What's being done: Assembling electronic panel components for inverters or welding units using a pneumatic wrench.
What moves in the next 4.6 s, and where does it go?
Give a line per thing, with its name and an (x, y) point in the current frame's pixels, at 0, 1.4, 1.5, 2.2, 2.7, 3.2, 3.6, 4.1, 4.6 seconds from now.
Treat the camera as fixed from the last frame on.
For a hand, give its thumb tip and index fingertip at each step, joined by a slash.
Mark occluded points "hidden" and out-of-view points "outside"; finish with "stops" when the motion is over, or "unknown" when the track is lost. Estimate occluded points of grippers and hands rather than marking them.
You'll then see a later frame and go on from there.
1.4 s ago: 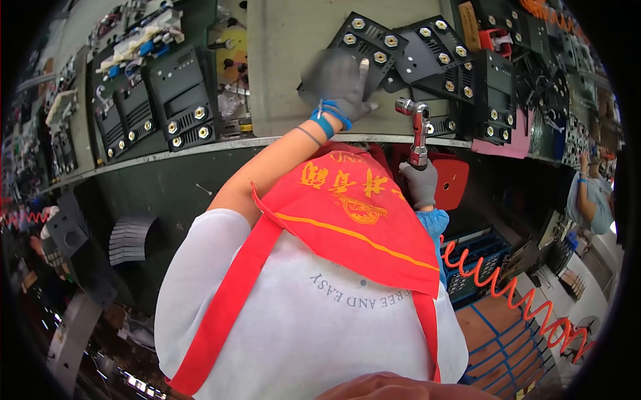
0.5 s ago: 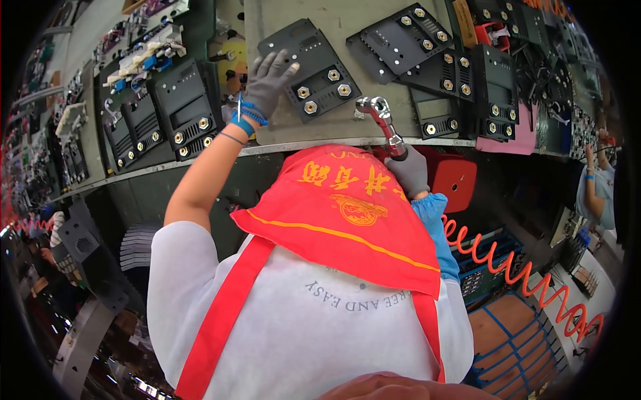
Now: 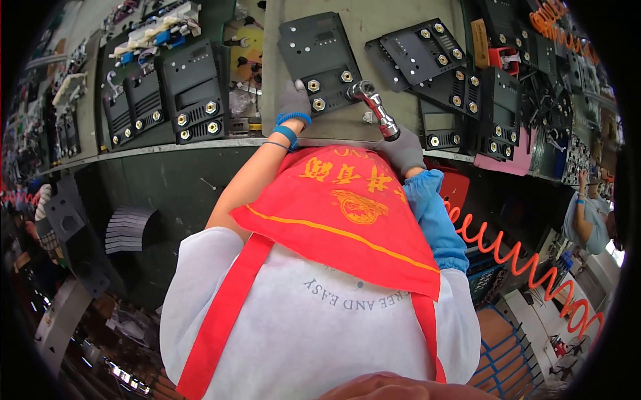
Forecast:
red and chrome pneumatic wrench: (381, 114) (379, 114) (371, 113) (356, 111) (353, 115) (332, 118) (367, 111) (378, 96) (367, 102)
black panel with brass terminals: (320, 66) (325, 66) (326, 64) (325, 59) (323, 62) (275, 60) (201, 101) (193, 94) (193, 94)
left hand: (301, 80)/(296, 86) (304, 71)/(306, 79) (303, 69)/(304, 77) (308, 69)/(307, 77) (304, 73)/(301, 78) (237, 84)/(230, 74) (175, 113)/(166, 106) (254, 61)/(247, 53) (301, 70)/(299, 75)
right hand: (380, 143)/(389, 137) (380, 144)/(388, 140) (375, 144)/(382, 138) (362, 137)/(366, 133) (359, 139)/(364, 132) (347, 136)/(356, 124) (370, 140)/(377, 133) (376, 122)/(386, 120) (371, 122)/(382, 121)

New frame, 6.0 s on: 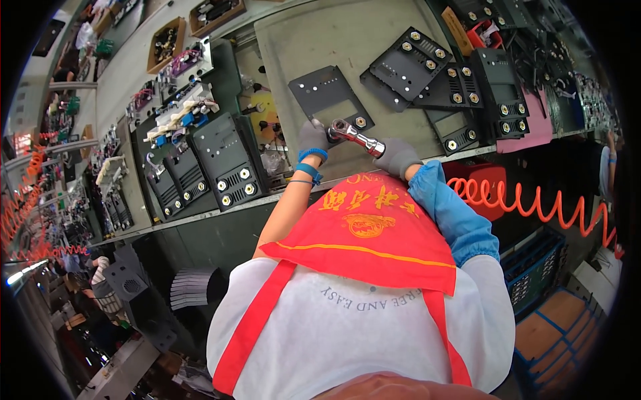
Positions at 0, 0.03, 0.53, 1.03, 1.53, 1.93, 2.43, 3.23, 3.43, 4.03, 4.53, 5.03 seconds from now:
red and chrome pneumatic wrench: (364, 141) (364, 141) (366, 145) (361, 147) (390, 133) (437, 154) (462, 195) (457, 171) (460, 173) (460, 149) (419, 87) (409, 89)
black panel with brass terminals: (332, 103) (331, 103) (335, 107) (332, 105) (222, 152) stops
black panel with brass terminals: (411, 64) (411, 64) (411, 64) (411, 64) (411, 64) (411, 64) (407, 58) (371, 61) (364, 60) (364, 71) (350, 71) (345, 75)
left hand: (316, 118)/(315, 127) (316, 118)/(316, 127) (319, 123)/(323, 133) (305, 125)/(300, 128) (204, 168)/(199, 165) (323, 117)/(319, 103) (406, 95)/(413, 85) (387, 88)/(388, 104) (382, 97)/(381, 107) (352, 85)/(323, 85) (328, 82)/(320, 84) (328, 85)/(329, 95)
right hand: (375, 158)/(382, 153) (375, 159)/(382, 153) (381, 161)/(386, 153) (380, 162)/(384, 151) (397, 166)/(399, 159) (431, 184)/(435, 182) (449, 216)/(452, 216) (451, 199)/(455, 197) (452, 201)/(456, 198) (456, 177)/(460, 175) (428, 112)/(431, 108) (421, 110)/(422, 103)

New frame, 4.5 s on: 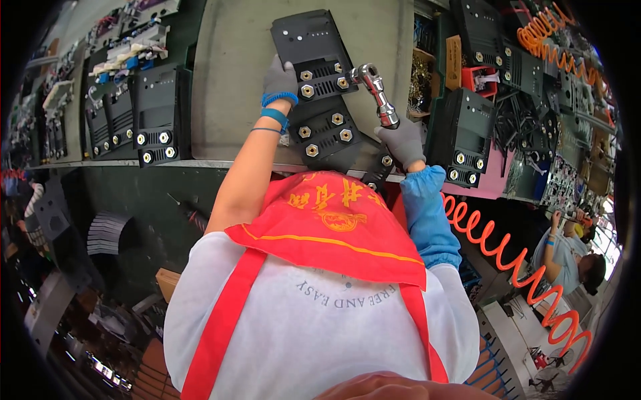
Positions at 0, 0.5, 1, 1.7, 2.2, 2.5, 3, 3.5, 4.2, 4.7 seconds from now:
red and chrome pneumatic wrench: (382, 100) (370, 98) (373, 95) (344, 105) (344, 108) (346, 113) (329, 120) (325, 129) (391, 87) (363, 79)
black panel with brass terminals: (314, 58) (307, 61) (306, 61) (311, 57) (308, 56) (308, 58) (304, 67) (142, 110) (160, 120) (154, 119)
left hand: (288, 61)/(280, 59) (287, 64)/(284, 73) (289, 64)/(288, 74) (290, 58)/(287, 69) (288, 63)/(287, 74) (289, 64)/(288, 73) (278, 64)/(274, 70) (126, 116)/(130, 115) (136, 132)/(132, 122) (293, 50)/(277, 48)
right hand: (379, 130)/(384, 125) (373, 124)/(377, 116) (371, 122)/(379, 117) (349, 129)/(353, 123) (348, 134)/(353, 128) (349, 139)/(356, 131) (333, 141)/(343, 134) (324, 158)/(334, 148) (379, 115)/(387, 115) (364, 104)/(371, 101)

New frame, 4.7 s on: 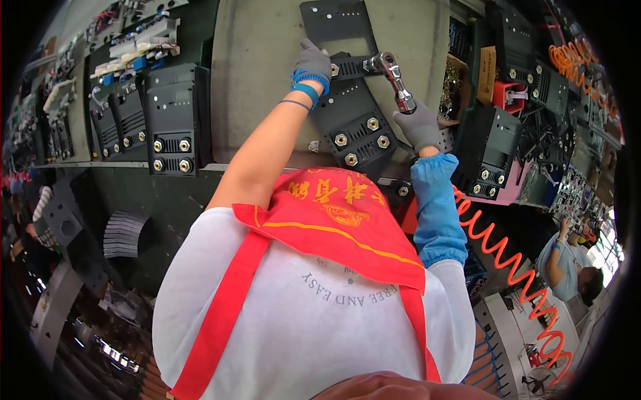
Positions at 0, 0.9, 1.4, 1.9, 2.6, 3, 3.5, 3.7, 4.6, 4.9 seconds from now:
red and chrome pneumatic wrench: (398, 86) (400, 90) (396, 93) (373, 99) (369, 99) (366, 97) (370, 102) (372, 128) (403, 152) (402, 155)
black panel with brass terminals: (342, 38) (338, 44) (340, 47) (340, 47) (342, 49) (336, 45) (350, 49) (303, 61) (167, 114) (167, 114)
black panel with brass terminals: (351, 121) (351, 121) (351, 121) (351, 121) (351, 121) (351, 121) (351, 121) (351, 121) (351, 121) (334, 111)
left hand: (323, 49)/(305, 44) (326, 54)/(322, 62) (323, 54)/(320, 62) (324, 56)/(322, 61) (325, 54)/(324, 62) (321, 55)/(321, 64) (321, 53)/(317, 54) (250, 70)/(252, 49) (281, 123)/(275, 126) (329, 123)/(321, 132)
right hand: (398, 113)/(403, 109) (395, 116)/(401, 115) (393, 121)/(400, 118) (374, 123)/(378, 117) (372, 125)/(378, 118) (370, 121)/(380, 116) (374, 124)/(386, 115) (378, 156)/(389, 142) (397, 176)/(407, 172) (397, 179)/(409, 173)

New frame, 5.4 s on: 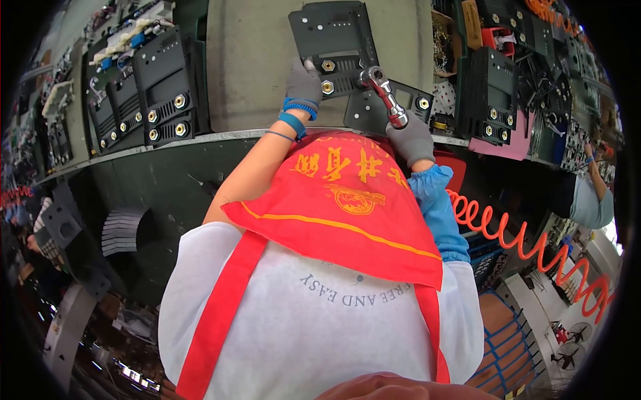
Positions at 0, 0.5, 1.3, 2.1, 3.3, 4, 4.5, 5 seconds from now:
red and chrome pneumatic wrench: (389, 100) (390, 100) (360, 90) (359, 84) (388, 85) stops
black panel with brass terminals: (334, 54) (335, 51) (334, 43) (318, 30) (166, 94) (161, 93) stops
left hand: (309, 60)/(304, 68) (314, 55)/(311, 61) (312, 48)/(309, 53) (301, 39)/(301, 46) (138, 110)/(137, 108) (198, 61)/(194, 52) (323, 40)/(315, 42) (317, 47)/(314, 51)
right hand: (391, 124)/(400, 120) (392, 124)/(400, 121) (365, 115)/(373, 110) (361, 110)/(371, 103) (385, 115)/(392, 114) (392, 107)/(401, 105) (395, 106)/(404, 102) (390, 107)/(398, 105)

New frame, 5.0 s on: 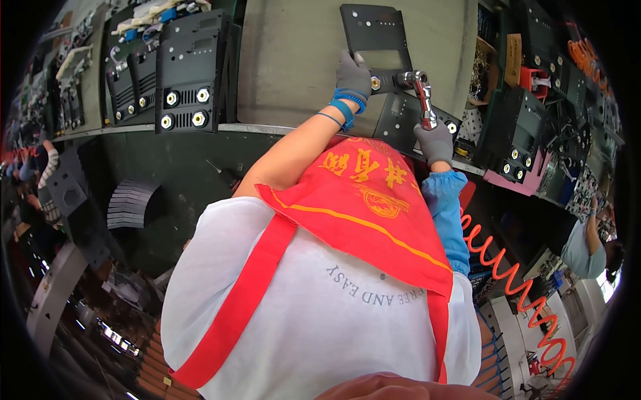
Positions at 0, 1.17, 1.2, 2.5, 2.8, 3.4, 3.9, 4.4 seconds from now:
red and chrome pneumatic wrench: (425, 102) (393, 95) (393, 95) (451, 130) (473, 160) (475, 182) (438, 137) (440, 141)
black panel with brass terminals: (377, 50) (369, 40) (369, 40) (188, 58) stops
black panel with brass terminals: (417, 125) (417, 125) (417, 125) (417, 125) (417, 125) (424, 93) (421, 80) (422, 84)
left hand: (359, 53)/(355, 56) (349, 44)/(346, 48) (348, 44)/(345, 48) (158, 65)/(156, 64) (204, 53)/(196, 51) (395, 114)/(404, 111) (398, 71)/(382, 69) (400, 83)/(394, 86)
right hand: (419, 126)/(426, 124) (393, 119)/(401, 115) (393, 119)/(401, 115) (440, 154)/(433, 142) (462, 176)/(457, 163) (464, 195)/(461, 186) (438, 160)/(443, 153) (435, 163)/(439, 159)

